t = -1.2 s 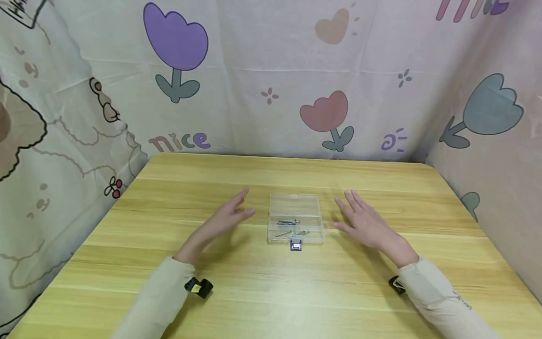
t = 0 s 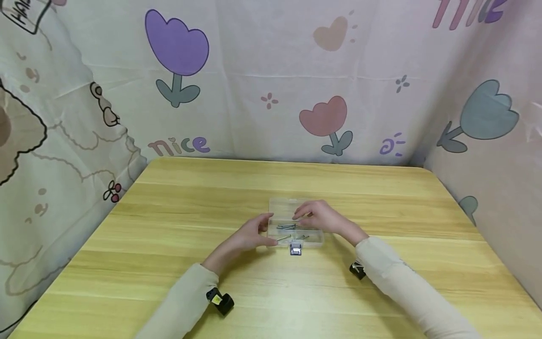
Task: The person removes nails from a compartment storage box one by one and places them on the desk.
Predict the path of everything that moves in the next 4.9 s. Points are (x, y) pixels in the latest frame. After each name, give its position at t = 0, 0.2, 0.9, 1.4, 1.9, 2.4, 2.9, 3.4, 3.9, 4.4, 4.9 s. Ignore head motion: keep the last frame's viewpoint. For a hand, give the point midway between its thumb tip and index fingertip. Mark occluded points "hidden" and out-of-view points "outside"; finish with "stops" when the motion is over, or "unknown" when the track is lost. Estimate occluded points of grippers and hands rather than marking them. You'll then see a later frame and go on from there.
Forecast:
silver metal nail: hidden hidden hidden hidden (292, 224) (299, 210) (313, 205) (330, 204) (338, 210) stops
right hand: (290, 224) (288, 226) (289, 231) (289, 232) (291, 226) (298, 212) (312, 207) (326, 205) (337, 210) stops

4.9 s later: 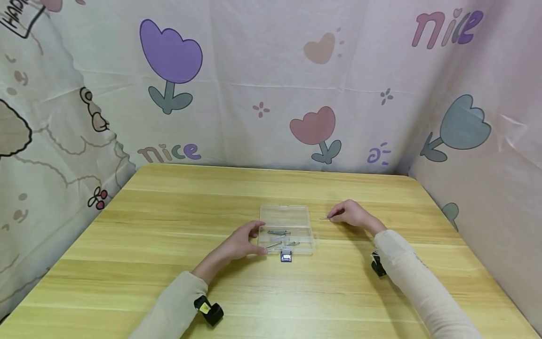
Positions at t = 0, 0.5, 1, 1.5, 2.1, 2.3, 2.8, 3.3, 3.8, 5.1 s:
silver metal nail: hidden hidden hidden hidden hidden hidden hidden hidden (277, 232) (282, 221)
right hand: (326, 220) (326, 220) (327, 216) (318, 208) (289, 228) (285, 232) (276, 235) (274, 238) (274, 238) (278, 222)

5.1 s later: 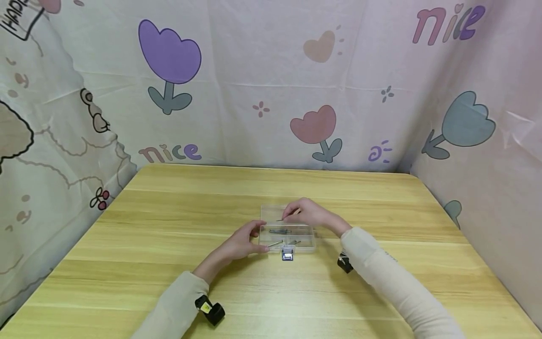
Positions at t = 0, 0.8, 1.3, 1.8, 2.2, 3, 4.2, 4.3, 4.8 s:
silver metal nail: (282, 220) (309, 213) (322, 222) (329, 228) stops
right hand: (279, 221) (306, 215) (320, 222) (326, 229) (325, 231) (325, 231) (321, 221) (318, 221) (296, 225)

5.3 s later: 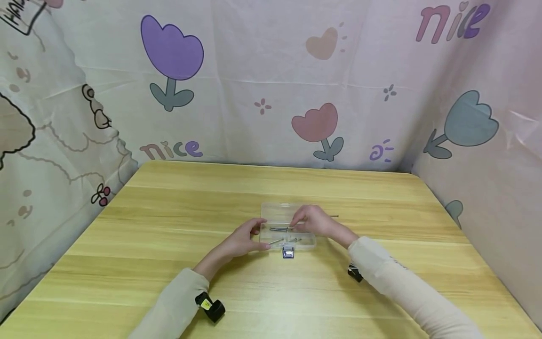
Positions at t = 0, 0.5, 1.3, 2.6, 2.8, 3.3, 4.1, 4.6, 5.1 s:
silver metal nail: hidden hidden (283, 230) (287, 220) (288, 218) (300, 212) (324, 221) (334, 236) (335, 241)
right hand: (287, 230) (285, 233) (281, 234) (285, 223) (287, 221) (299, 214) (321, 223) (332, 240) (333, 244)

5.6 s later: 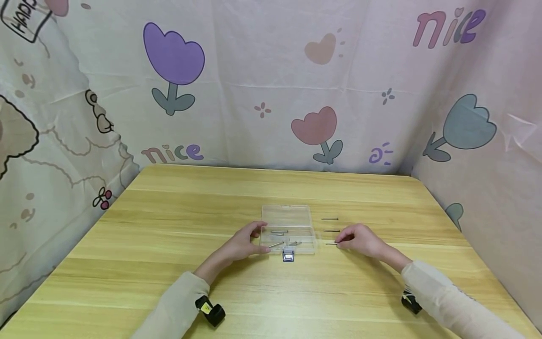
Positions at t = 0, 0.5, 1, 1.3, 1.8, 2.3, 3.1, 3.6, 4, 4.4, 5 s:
right hand: (332, 247) (332, 248) (333, 247) (333, 241) (314, 226) (288, 228) (274, 235) stops

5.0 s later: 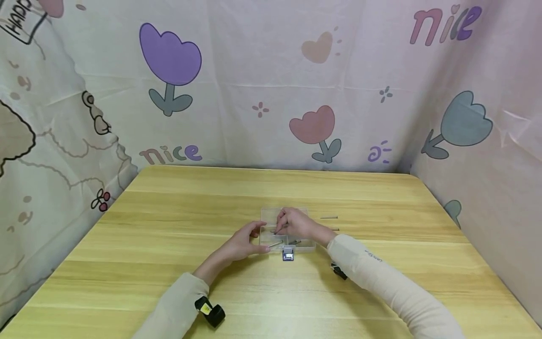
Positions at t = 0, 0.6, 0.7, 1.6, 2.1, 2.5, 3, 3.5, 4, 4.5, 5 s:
silver metal nail: (274, 232) (274, 227) (275, 226) (301, 215) (321, 209) (334, 211) (347, 216) (352, 218) stops
right hand: (271, 237) (272, 231) (273, 228) (299, 216) (320, 210) (334, 211) (346, 217) (350, 221) stops

